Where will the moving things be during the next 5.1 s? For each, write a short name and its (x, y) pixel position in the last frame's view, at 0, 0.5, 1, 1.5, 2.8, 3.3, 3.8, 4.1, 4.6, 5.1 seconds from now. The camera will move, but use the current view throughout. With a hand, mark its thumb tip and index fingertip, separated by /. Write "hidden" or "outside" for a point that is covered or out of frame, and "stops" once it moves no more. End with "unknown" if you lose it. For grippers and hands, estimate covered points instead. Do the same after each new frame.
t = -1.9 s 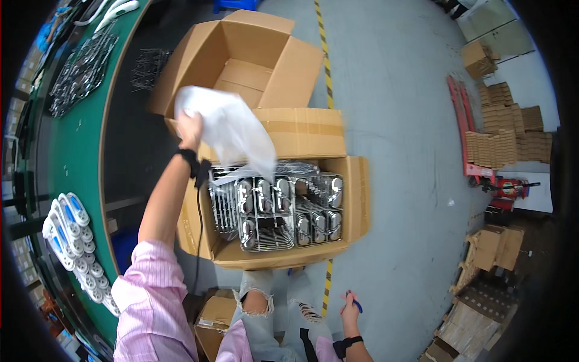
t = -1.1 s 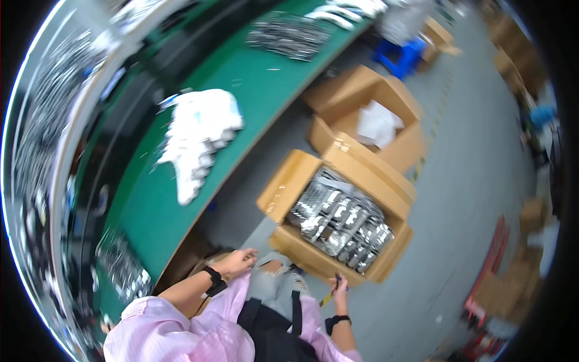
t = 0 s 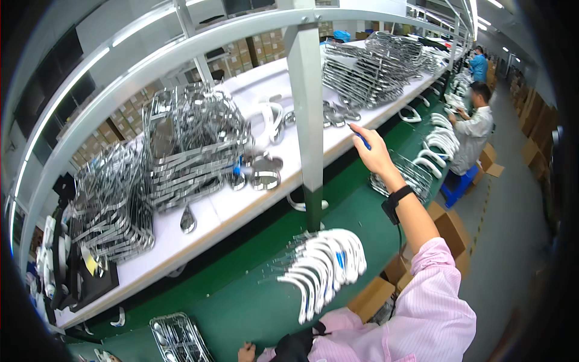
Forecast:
curved white and blue handle: (299, 205) (299, 205) (299, 205) (365, 185) (344, 260) (342, 256) stops
curved white and blue handle: (177, 271) (177, 271) (177, 271) (177, 271) (215, 257) (275, 267) (310, 284) (318, 288) (311, 281) (297, 258)
left hand: (253, 340)/(248, 337) (265, 273)/(261, 272) (264, 292)/(250, 285) (260, 316)/(245, 312) (213, 267)/(209, 263) (264, 286)/(260, 273) (295, 280)/(304, 277) (302, 277)/(307, 263) (304, 272)/(303, 255) (277, 267)/(269, 254)
right hand: (355, 139)/(354, 126) (328, 101)/(326, 92) (335, 199)/(335, 186) (361, 200)/(370, 201) (326, 281)/(341, 272) (329, 283)/(339, 268) (355, 292)/(365, 280) (375, 344)/(385, 341) outside outside

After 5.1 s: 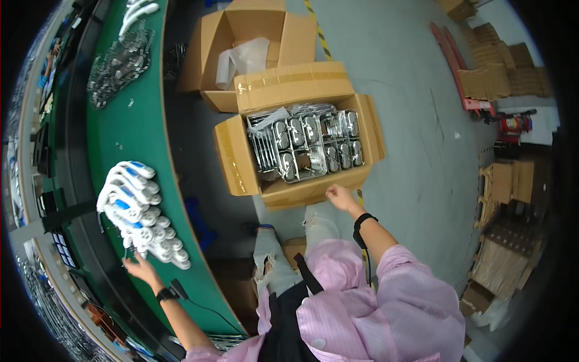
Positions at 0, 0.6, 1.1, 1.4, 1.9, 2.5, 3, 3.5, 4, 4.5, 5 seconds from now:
left hand: (135, 253)/(122, 255) (328, 234)/(328, 234) (337, 201)/(338, 199) (342, 193)/(342, 191) (364, 177)/(360, 176) (339, 174)/(344, 181) (336, 177)/(341, 174) (338, 178)/(340, 166) (341, 172)/(342, 165) (340, 172)/(341, 165) (342, 182)/(345, 178)
right hand: (328, 192)/(329, 190) (346, 123)/(346, 111) (342, 114)/(343, 108) (341, 114)/(342, 103) (340, 103)/(339, 111) (336, 112)/(338, 119) (335, 112)/(338, 113) (335, 111)/(336, 112) (334, 101)/(336, 109) (329, 101)/(334, 110) (330, 110)/(336, 118)

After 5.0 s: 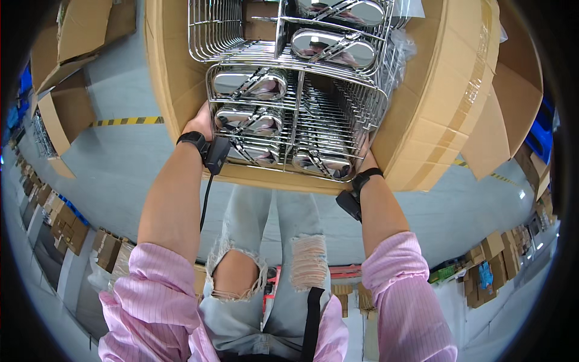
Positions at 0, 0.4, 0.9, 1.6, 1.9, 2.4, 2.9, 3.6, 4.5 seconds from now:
stack of chrome wire racks: (292, 122) (300, 123) (303, 123) (328, 132) (303, 143) (307, 159) (305, 214) hidden hidden
left hand: (214, 99)/(222, 106) (225, 95)/(228, 94) (226, 117)/(224, 95) (240, 94)/(257, 103) (223, 99)/(240, 105) (239, 107)/(260, 105) (195, 152)/(229, 155) unknown
right hand: (361, 120)/(341, 122) (370, 125)/(350, 128) (376, 133)/(359, 132) (388, 138)/(379, 138) (382, 143)/(369, 133) (393, 152)/(372, 146) (403, 189)/(376, 179) unknown

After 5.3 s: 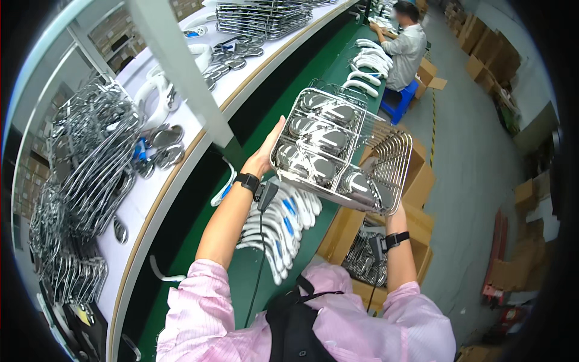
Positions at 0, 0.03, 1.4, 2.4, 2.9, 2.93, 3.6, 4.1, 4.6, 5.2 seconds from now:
curved white and blue handle: (226, 186) (226, 186) (250, 138) (272, 241) (277, 229) stops
curved white and blue handle: (161, 274) (161, 274) (161, 274) (161, 274) (161, 274) (161, 274) (196, 229) (225, 243) (265, 242) (264, 249)
stack of chrome wire racks: (342, 152) (341, 151) (321, 148) (323, 142) stops
left hand: (284, 119)/(306, 129) (285, 117)/(306, 127) (251, 150)/(246, 150) (266, 240)/(249, 233) (277, 223)/(270, 221) (269, 223)/(265, 222) (200, 223)/(201, 227) (238, 248)/(228, 245) (273, 252)/(265, 243) (256, 252)/(257, 250)

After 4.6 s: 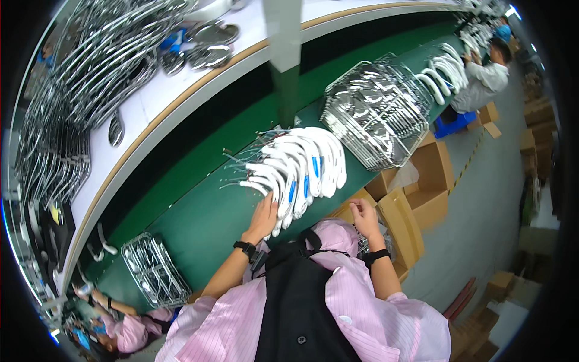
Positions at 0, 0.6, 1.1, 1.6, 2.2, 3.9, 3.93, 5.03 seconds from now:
chrome wire rack with oval plates: hidden (379, 105) (379, 102) (377, 101) (390, 101) (181, 231) (182, 230) (195, 229)
oval chrome plate: hidden hidden hidden hidden hidden (210, 230) (211, 230) (197, 233)
oval chrome plate: hidden hidden hidden hidden hidden (188, 244) (189, 243) (213, 253)
left hand: (274, 205)/(270, 192) (257, 197)/(258, 195) (146, 252)/(145, 246) (213, 253)/(216, 249) (279, 205)/(280, 184) (174, 249)/(180, 247) (176, 248)/(182, 247) (183, 245)/(188, 243)
right hand: (354, 204)/(354, 203) (372, 150)/(390, 126) (386, 136)/(397, 115) (387, 133)/(398, 113) (396, 154)/(406, 124) (212, 239)/(205, 227) (213, 237)/(205, 225) (207, 237)/(205, 223)

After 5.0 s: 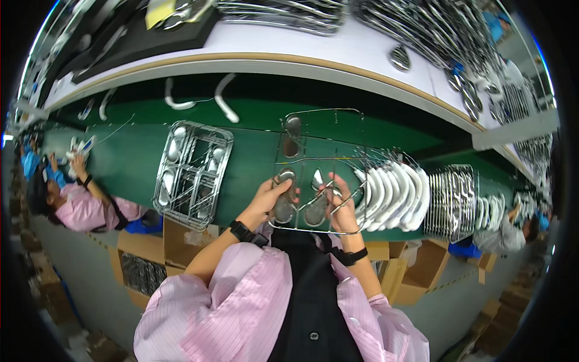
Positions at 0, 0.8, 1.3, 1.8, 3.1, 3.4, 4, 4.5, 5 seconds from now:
chrome wire rack with oval plates: (318, 176) (247, 160) (191, 173) stops
chrome wire rack with oval plates: hidden hidden hidden hidden (403, 217) (328, 181) (285, 173) (310, 183) (324, 184)
oval chrome plate: (316, 209) (321, 193) (313, 194) hidden hidden hidden hidden hidden hidden
oval chrome plate: hidden hidden hidden hidden hidden (335, 212) (321, 196) (323, 179) hidden
left hand: (290, 180)/(292, 181) (216, 173)/(221, 173) (166, 185)/(165, 186) (156, 178)/(143, 170) (364, 234)/(388, 218) (288, 198)/(292, 191) (245, 172)/(256, 172) (274, 176)/(284, 182) (287, 175)/(295, 182)
right hand: (330, 193)/(330, 179) (320, 196)/(321, 189) (325, 197)/(331, 186) (375, 214)/(377, 211) (407, 256)/(415, 231) (432, 192)/(434, 180) (334, 193)/(334, 187) (321, 194)/(319, 188) (329, 191)/(322, 181)

